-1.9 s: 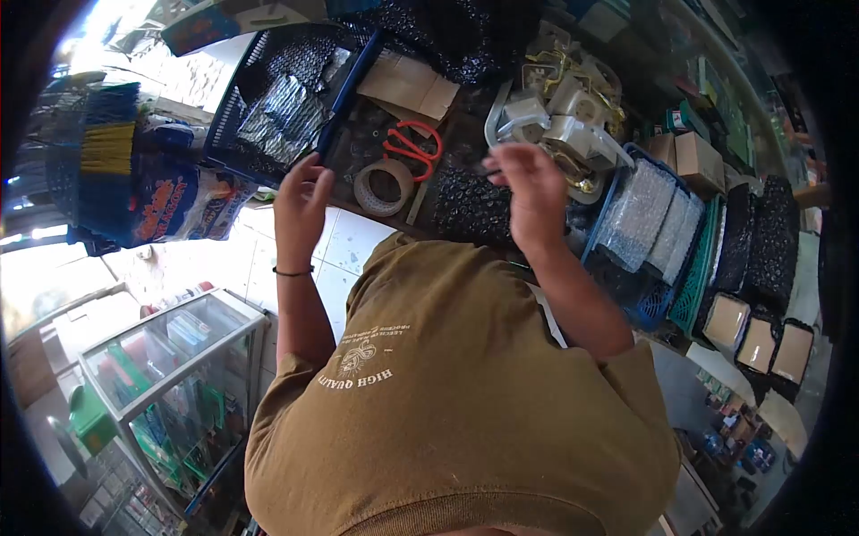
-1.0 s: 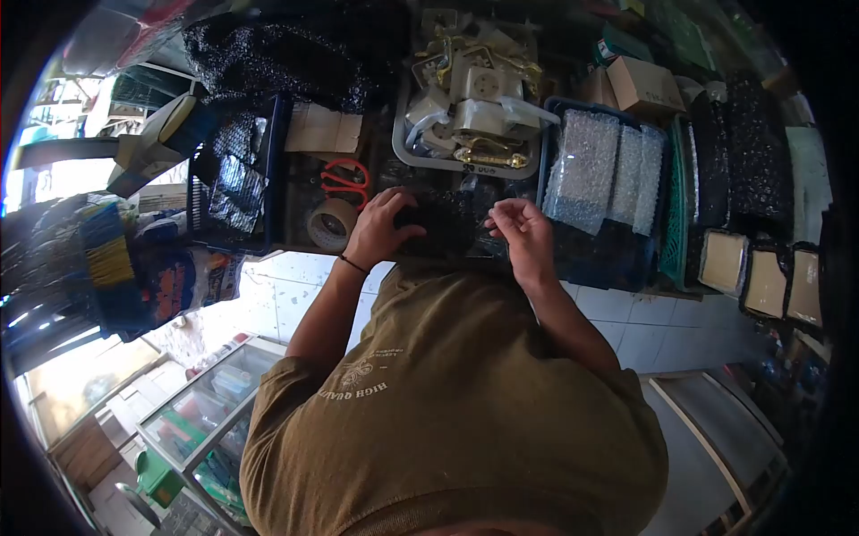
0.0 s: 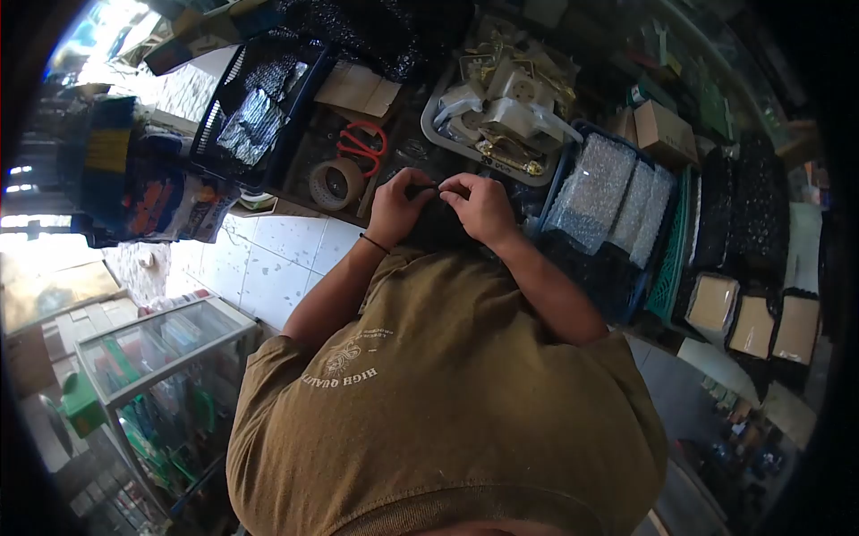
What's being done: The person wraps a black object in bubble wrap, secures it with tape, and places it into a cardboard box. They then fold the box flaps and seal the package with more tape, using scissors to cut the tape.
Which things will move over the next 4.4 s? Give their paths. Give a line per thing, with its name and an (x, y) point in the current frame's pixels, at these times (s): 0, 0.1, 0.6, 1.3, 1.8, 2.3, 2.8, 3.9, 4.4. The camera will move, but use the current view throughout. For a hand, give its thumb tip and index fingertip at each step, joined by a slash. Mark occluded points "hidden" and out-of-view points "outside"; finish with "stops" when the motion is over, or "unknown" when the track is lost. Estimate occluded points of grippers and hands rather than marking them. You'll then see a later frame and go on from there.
black bubble-wrapped package: (438, 222) (439, 221) (437, 221) (443, 216) (433, 218) (432, 217) (434, 217) (599, 271) (587, 261)
left hand: (431, 193)/(425, 181) (429, 191)/(422, 181) (427, 188)/(423, 180) (427, 191)/(423, 181) (426, 190)/(423, 177) (428, 190)/(425, 178) (428, 193)/(424, 180) (553, 292)/(596, 293) (545, 285)/(584, 273)
right hand: (443, 194)/(445, 185) (441, 191)/(443, 183) (438, 191)/(443, 178) (450, 177)/(469, 147) (438, 205)/(446, 182) (437, 214)/(447, 183) (440, 210)/(453, 182) (641, 311)/(633, 301) (627, 288)/(630, 284)

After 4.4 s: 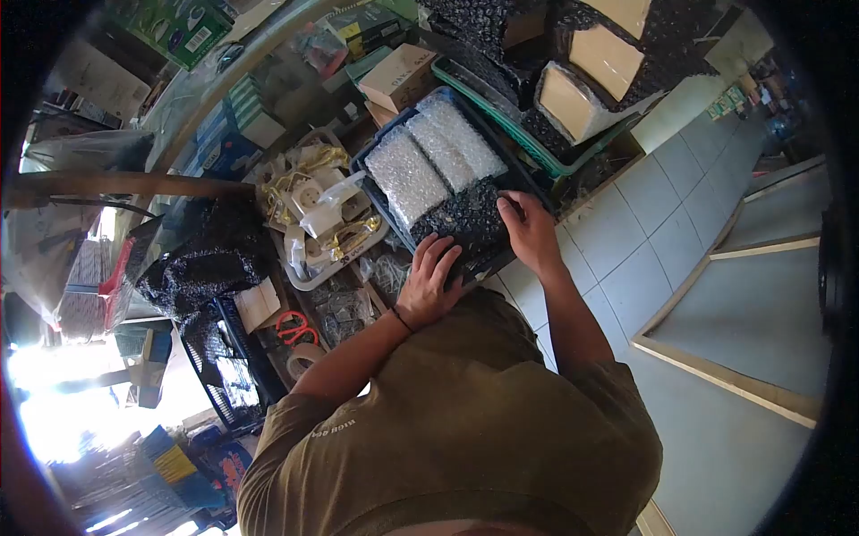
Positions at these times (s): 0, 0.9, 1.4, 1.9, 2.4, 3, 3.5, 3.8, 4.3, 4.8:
roll of clear tape: (306, 363) (306, 363) (306, 363) (306, 363) (306, 363) (294, 356) (304, 371) (323, 362) (307, 377) (302, 386)
left hand: (460, 279)/(457, 245) (450, 280)/(447, 245) (331, 377)/(330, 378) (291, 416)/(292, 416) (305, 428)/(305, 424) (290, 413)/(289, 410) (274, 387)/(265, 375) (290, 373)/(289, 367) (275, 384)/(268, 384) (269, 398)/(259, 398)
right hand: (503, 203)/(507, 193) (509, 195)/(512, 184) (354, 291)/(364, 294) (286, 391)/(301, 392) (299, 357)/(294, 344) (296, 346)/(297, 339) (318, 359)/(317, 357) (335, 349)/(336, 342) (319, 364)/(326, 353) (320, 374)/(331, 371)

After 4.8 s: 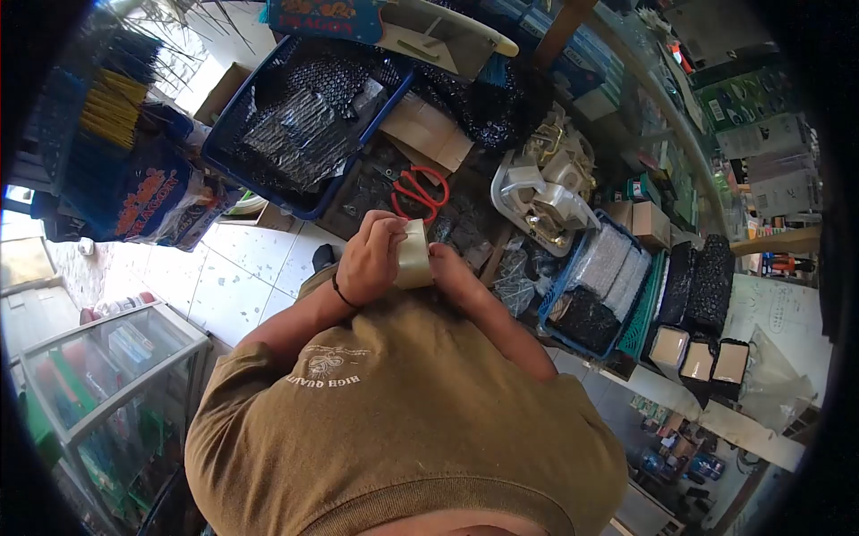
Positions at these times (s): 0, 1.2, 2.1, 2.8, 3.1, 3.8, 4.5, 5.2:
roll of clear tape: (411, 255) (396, 300) (404, 299) (434, 293) (427, 287) (359, 289) (357, 284) (436, 298)
red-handled scissors: (420, 193) (420, 193) (420, 193) (420, 193) (420, 193) (420, 193) (411, 192) (483, 263)
left hand: (398, 234)/(399, 224) (407, 265)/(407, 238) (408, 256)/(404, 253) (443, 255)/(451, 254) (426, 251)/(440, 245) (352, 241)/(357, 231) (345, 227)/(350, 224) (452, 251)/(453, 245)
right hand: (416, 259)/(414, 263) (412, 252)/(412, 243) (409, 274)/(409, 251) (452, 263)/(454, 253) (441, 254)/(445, 245) (377, 262)/(377, 247) (415, 199)/(420, 181) (468, 265)/(476, 250)

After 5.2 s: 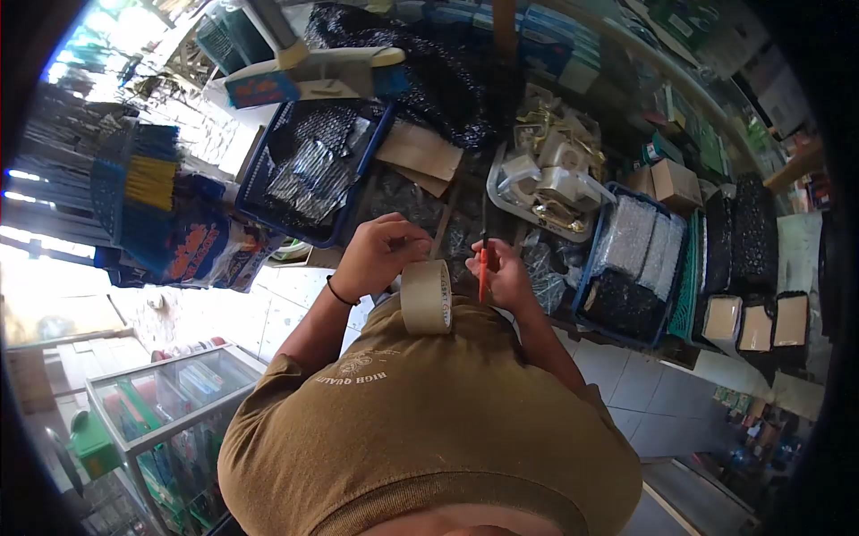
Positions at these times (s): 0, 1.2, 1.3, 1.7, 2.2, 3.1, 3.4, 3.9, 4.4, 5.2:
roll of clear tape: (427, 297) (383, 302) (377, 300) (365, 285) (408, 232) stops
red-handled scissors: (483, 260) (444, 225) (438, 228) (460, 227) stops
small brown folding cardboard box: (420, 150) (420, 150) (420, 150) (420, 150) (420, 150) (424, 122) (483, 170) (502, 258) (519, 276) (491, 256)
left hand: (425, 249)/(426, 243) (369, 263)/(380, 252) (360, 263)/(370, 251) (346, 254)/(351, 237) (352, 224)/(340, 206) (362, 198)/(360, 191) (378, 209)/(373, 193) (490, 309)/(495, 246) (493, 285)/(496, 275) (459, 221)/(457, 217)
right hand: (468, 265)/(476, 249) (436, 232)/(443, 212) (435, 229)/(443, 211) (355, 309)/(361, 298) (397, 260)/(405, 249) (468, 132)/(465, 120) (560, 184)/(548, 185) (542, 251)/(534, 257) (530, 269)/(536, 256) (519, 269)/(515, 264)

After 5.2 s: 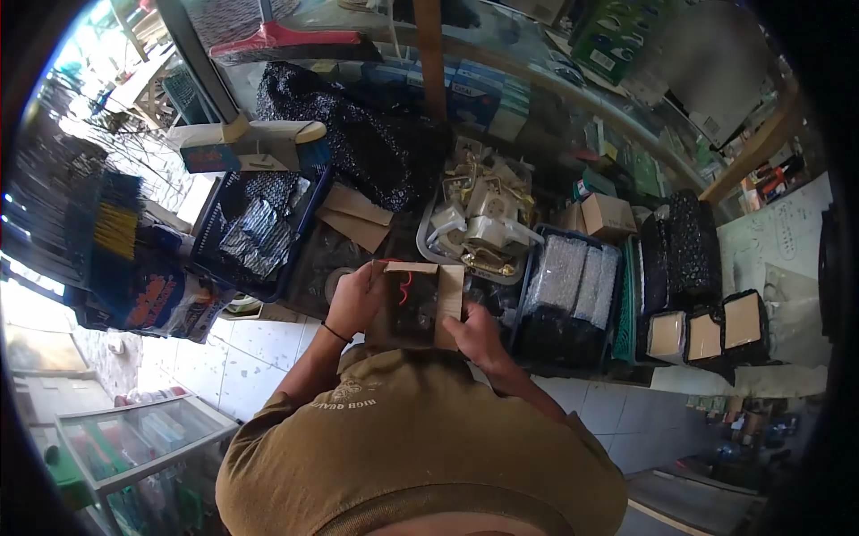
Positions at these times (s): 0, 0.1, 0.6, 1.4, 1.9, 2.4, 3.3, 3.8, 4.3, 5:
left hand: (385, 276)/(384, 271) (380, 276)/(377, 271) (375, 278)/(377, 264) (372, 298)/(373, 288) (369, 289)/(380, 276) (396, 277)/(402, 261) (413, 286)/(400, 261) (403, 281)/(403, 267) (387, 216)/(381, 205) (343, 193)/(350, 201)
right hand: (444, 316)/(442, 311) (435, 318)/(433, 314) (429, 311)/(425, 307) (440, 298)/(437, 299) (465, 290)/(480, 279) (459, 300)/(472, 311) (439, 322)/(458, 316) (437, 319)/(456, 315) (460, 314)/(469, 315) (458, 315)/(467, 315)

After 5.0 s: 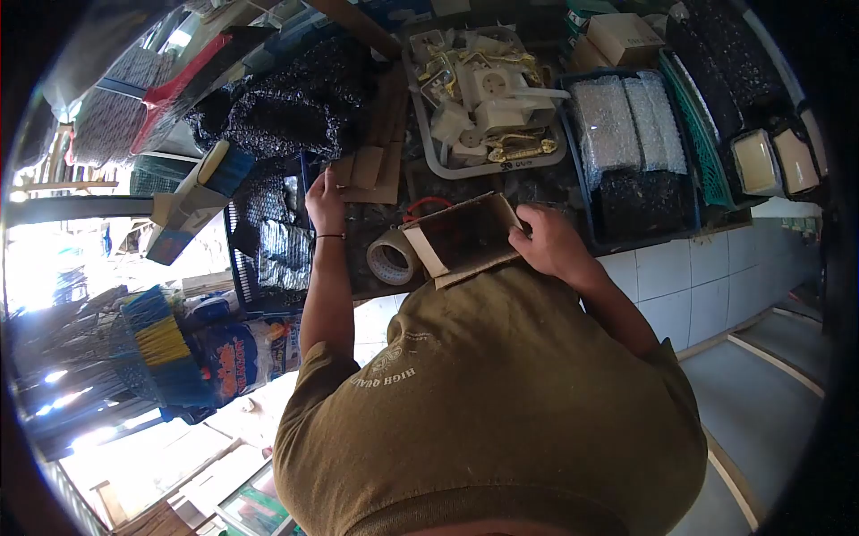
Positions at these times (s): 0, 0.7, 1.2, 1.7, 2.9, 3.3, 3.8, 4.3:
loose black bubble wrap sheet: (293, 105) (274, 103) (294, 108) (308, 111) (306, 119) stops
left hand: (326, 168)/(340, 169) (306, 164)/(315, 162) (321, 172)/(338, 171) (364, 180)/(361, 179) (368, 185)/(372, 182) (398, 217)/(396, 208) (437, 242)/(413, 220) (436, 229)/(427, 216)
right hand: (511, 230)/(523, 224) (512, 226)/(520, 220) (509, 229)/(521, 224) (506, 226)/(523, 220) (507, 235)/(510, 205) (509, 224)/(511, 196) (511, 237)/(519, 206) (520, 253)/(528, 230)

